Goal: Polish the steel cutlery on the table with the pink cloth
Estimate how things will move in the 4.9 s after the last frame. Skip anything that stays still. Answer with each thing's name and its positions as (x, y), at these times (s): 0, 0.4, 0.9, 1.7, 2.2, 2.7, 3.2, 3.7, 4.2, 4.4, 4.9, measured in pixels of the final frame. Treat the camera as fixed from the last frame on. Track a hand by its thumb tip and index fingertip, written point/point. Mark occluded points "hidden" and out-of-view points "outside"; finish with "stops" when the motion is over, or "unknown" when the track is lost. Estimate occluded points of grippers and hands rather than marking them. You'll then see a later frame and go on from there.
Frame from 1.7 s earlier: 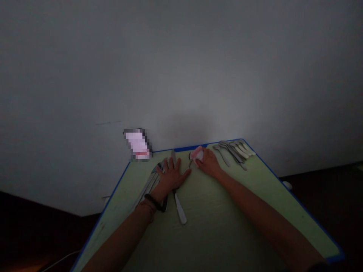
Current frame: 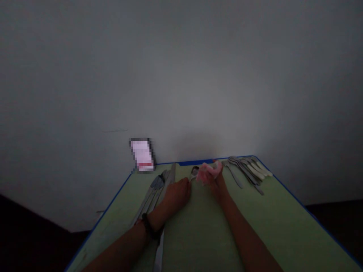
round steel spoon: (190, 181) (191, 180) (190, 179) (198, 180) (195, 176) (196, 183) (199, 183) (197, 184) (198, 184) (198, 184) (198, 179)
left hand: (190, 184)/(187, 187) (191, 184)/(189, 185) (190, 182)/(188, 183) (196, 186)/(198, 183) (195, 181)/(198, 183) (198, 186)/(198, 189) (199, 187)/(201, 192) (199, 188)/(199, 194) (199, 184)/(200, 192) stops

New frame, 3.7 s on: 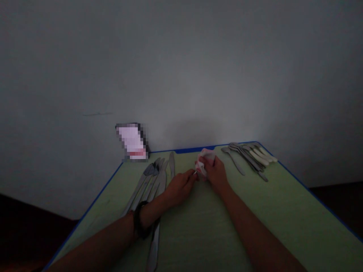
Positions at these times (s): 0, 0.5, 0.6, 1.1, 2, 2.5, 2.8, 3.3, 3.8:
round steel spoon: (195, 172) (195, 172) (194, 173) (195, 166) (196, 171) (199, 168) (203, 173) (198, 165) (201, 171)
left hand: (196, 176)/(197, 182) (196, 173)/(198, 180) (197, 173)/(198, 180) (195, 170)/(198, 178) (199, 175)/(200, 181) (199, 177)/(196, 188) (200, 184)/(192, 193) (199, 178)/(192, 194) (197, 187)/(185, 199)
right hand: (202, 159)/(203, 158) (201, 160)/(200, 155) (200, 160)/(204, 154) (211, 154)/(206, 154) (204, 159)/(203, 156) (207, 156)/(205, 156) (211, 154)/(207, 155) (201, 160)/(198, 162) (209, 156)/(209, 156)

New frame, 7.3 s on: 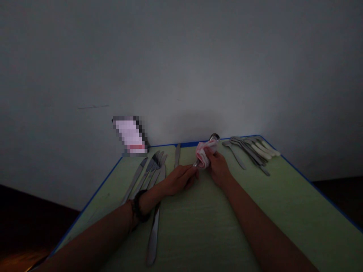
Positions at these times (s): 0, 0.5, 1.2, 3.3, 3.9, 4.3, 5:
round steel spoon: (202, 156) (200, 153) (199, 155) (195, 173) (195, 173) stops
left hand: (196, 167)/(196, 182) (197, 168)/(195, 182) (198, 169)/(197, 184) (199, 172)/(191, 184) (199, 173)/(191, 186) (199, 175)/(191, 188) (200, 177)/(191, 188)
right hand: (206, 149)/(202, 151) (198, 155)/(198, 153) (203, 151)/(200, 157) (202, 154)/(203, 150) stops

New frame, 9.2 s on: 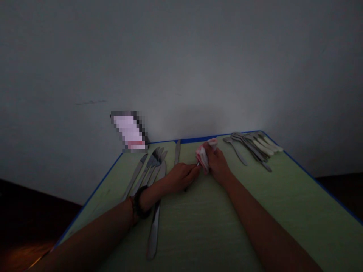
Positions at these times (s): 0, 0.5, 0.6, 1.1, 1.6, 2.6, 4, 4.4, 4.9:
pink and white cloth: (205, 154) (204, 155) (203, 155) (210, 152) (214, 150) (207, 152) (198, 155) (210, 150) (208, 152)
round steel spoon: (197, 166) (196, 167) (196, 167) (200, 162) (202, 161) (199, 162) (198, 150) (203, 159) (198, 162)
left hand: (200, 170)/(194, 181) (198, 168)/(194, 179) (199, 167)/(194, 178) (199, 169)/(192, 180) (197, 169)/(189, 181) (199, 172)/(192, 183) (198, 166)/(195, 178) (199, 181)/(190, 189) (198, 167)/(201, 170)

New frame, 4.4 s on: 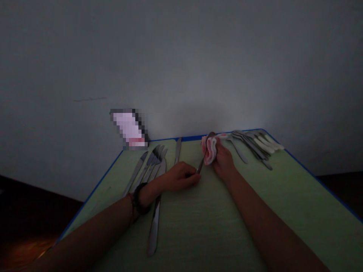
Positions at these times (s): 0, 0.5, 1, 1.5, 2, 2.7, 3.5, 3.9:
pink and white cloth: (211, 148) (208, 150) (204, 144) (190, 149) stops
round steel spoon: (204, 157) (198, 160) (192, 149) (193, 148) (211, 148) (237, 148) (235, 146) (235, 145)
left hand: (200, 179)/(190, 187) (199, 165)/(201, 168) (191, 154)/(194, 158) (192, 154)/(195, 157) (197, 161)/(200, 166) (200, 167)/(199, 173) stops
right hand: (215, 139)/(209, 142) (208, 143)/(205, 146) (207, 141)/(207, 139) (198, 150)/(194, 148) (213, 142)/(210, 149) (233, 139)/(233, 140) (236, 144)/(236, 143) (236, 143)/(235, 140)

